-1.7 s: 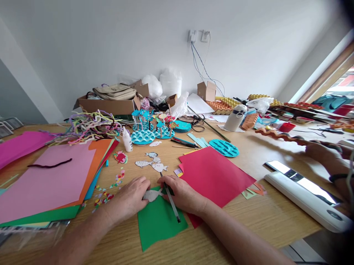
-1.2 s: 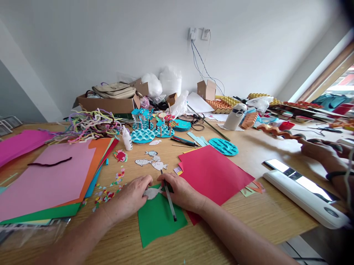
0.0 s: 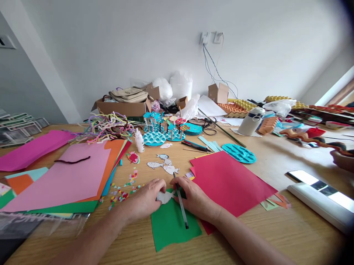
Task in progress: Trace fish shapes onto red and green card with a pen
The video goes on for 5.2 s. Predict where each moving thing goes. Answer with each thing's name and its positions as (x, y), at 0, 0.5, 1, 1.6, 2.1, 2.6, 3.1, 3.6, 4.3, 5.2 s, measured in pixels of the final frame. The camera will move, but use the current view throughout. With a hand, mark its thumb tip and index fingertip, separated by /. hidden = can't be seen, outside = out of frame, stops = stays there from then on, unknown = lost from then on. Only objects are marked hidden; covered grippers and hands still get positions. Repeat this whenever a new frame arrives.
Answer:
clear pen with black ends: (181, 202) (191, 188) (200, 183) (192, 156) (186, 155) (205, 185) (200, 191) (186, 159) (195, 162) (182, 194)
white paper fish template: (165, 197) (168, 187) (172, 179) (178, 154) (176, 156) (173, 154) (173, 154) (175, 155) (174, 155) (167, 196)
left hand: (154, 201)/(163, 195) (158, 191)/(167, 188) (158, 193)/(164, 185) (141, 207)/(156, 208) (141, 197)/(151, 207) (145, 210)/(156, 222) (164, 227)/(177, 222) (161, 213)/(175, 215) (148, 179)/(155, 169) (159, 200)/(167, 197)
right hand: (177, 197)/(171, 187) (178, 181)/(182, 174) (182, 174)/(186, 169) (187, 154)/(187, 150) (183, 152)/(182, 148) (185, 180)/(180, 181) (183, 191)/(183, 191) (182, 158)/(178, 153) (182, 162)/(180, 155) (175, 200)/(173, 184)

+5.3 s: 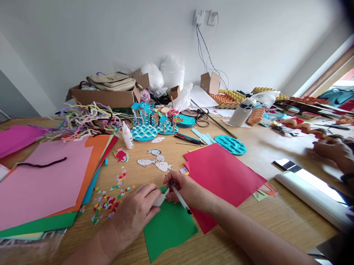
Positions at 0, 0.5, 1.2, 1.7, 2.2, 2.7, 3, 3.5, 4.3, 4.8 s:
clear pen with black ends: (179, 194) (187, 181) (187, 183) (187, 183) (187, 189) (183, 199) (182, 199) (181, 203) (180, 204) (182, 202)
left hand: (152, 204)/(162, 196) (149, 200)/(162, 191) (154, 204)/(165, 195) (155, 204)/(165, 195) (155, 203)/(166, 196) (146, 199)/(156, 198) (142, 198)/(151, 199) (141, 206)/(153, 200) (142, 197)/(154, 199) (152, 197)/(162, 202)
right hand: (168, 200)/(166, 183) (174, 177)/(175, 170) (176, 178)/(174, 173) (176, 178)/(174, 173) (176, 184)/(173, 179) (175, 196)/(169, 190) (174, 196)/(168, 191) (173, 200)/(167, 192) (170, 197)/(165, 194) (171, 194)/(167, 192)

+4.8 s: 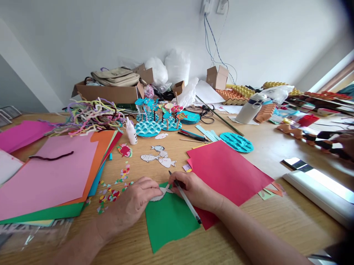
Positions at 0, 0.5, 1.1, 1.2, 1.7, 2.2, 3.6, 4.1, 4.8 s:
clear pen with black ends: (185, 197) (192, 181) (188, 193) (187, 193) (187, 192) (193, 185) stops
white paper fish template: (158, 194) (164, 191) stops
left hand: (154, 191)/(165, 197) (159, 193)/(170, 198) (160, 195)/(171, 197) (161, 196)/(170, 197) (161, 197)/(171, 197) (159, 196)/(170, 197) stops
right hand: (173, 189)/(170, 187) (178, 187)/(175, 184) (176, 193)/(169, 190) (176, 192)/(169, 190) (177, 192)/(169, 190) (178, 191)/(175, 189) (180, 194)/(177, 194) stops

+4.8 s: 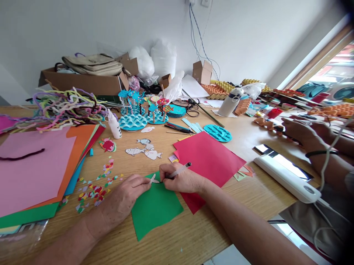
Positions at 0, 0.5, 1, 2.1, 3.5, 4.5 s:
clear pen with black ends: (175, 174) (182, 167) (171, 179) (182, 146) (163, 195) (162, 196)
white paper fish template: (150, 182) (151, 181) (148, 183) (159, 141) (152, 137) (152, 137)
left hand: (142, 186)/(155, 187) (143, 189)/(155, 186) (138, 184)/(145, 186) (133, 189)/(145, 185) (123, 210)/(137, 207) (129, 208)/(139, 203)
right hand: (167, 183)/(163, 184) (163, 166)/(160, 167) (158, 183)/(152, 171) (169, 141)/(167, 137) (148, 191)/(144, 193) (146, 190)/(144, 194)

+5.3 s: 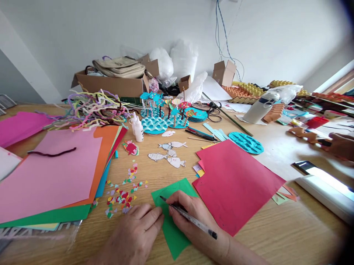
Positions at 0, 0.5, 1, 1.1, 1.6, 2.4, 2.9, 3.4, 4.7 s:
clear pen with black ends: (188, 216) (188, 216) (189, 217) (189, 217) (189, 216) (195, 221) (190, 216) stops
right hand: (171, 209)/(167, 209) (173, 209)/(168, 209) (172, 208)/(168, 210) (172, 208)/(168, 209) (172, 207)/(168, 209) (179, 211)/(175, 214) (173, 207)/(170, 209) stops

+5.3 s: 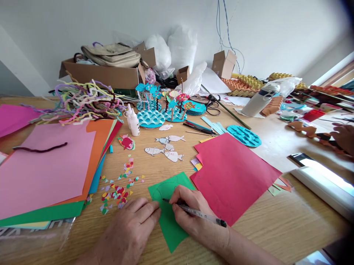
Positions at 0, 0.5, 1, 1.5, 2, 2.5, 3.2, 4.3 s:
clear pen with black ends: (195, 212) (186, 208) (194, 211) (190, 209) (194, 210) (194, 209) (192, 209) (188, 215)
left hand: (149, 218)/(165, 212) (147, 215)/(165, 211) (147, 216)/(165, 212) (148, 216)/(166, 212) (148, 219)/(166, 213) (147, 219)/(165, 212) (147, 220)/(166, 213) (154, 224)/(164, 213)
right hand: (177, 205)/(174, 208) (167, 200)/(165, 202) (176, 204)/(174, 208) (173, 201)/(171, 205) (177, 204)/(174, 207) (176, 203)/(173, 206) (174, 202)/(172, 205) (172, 205)/(167, 207)

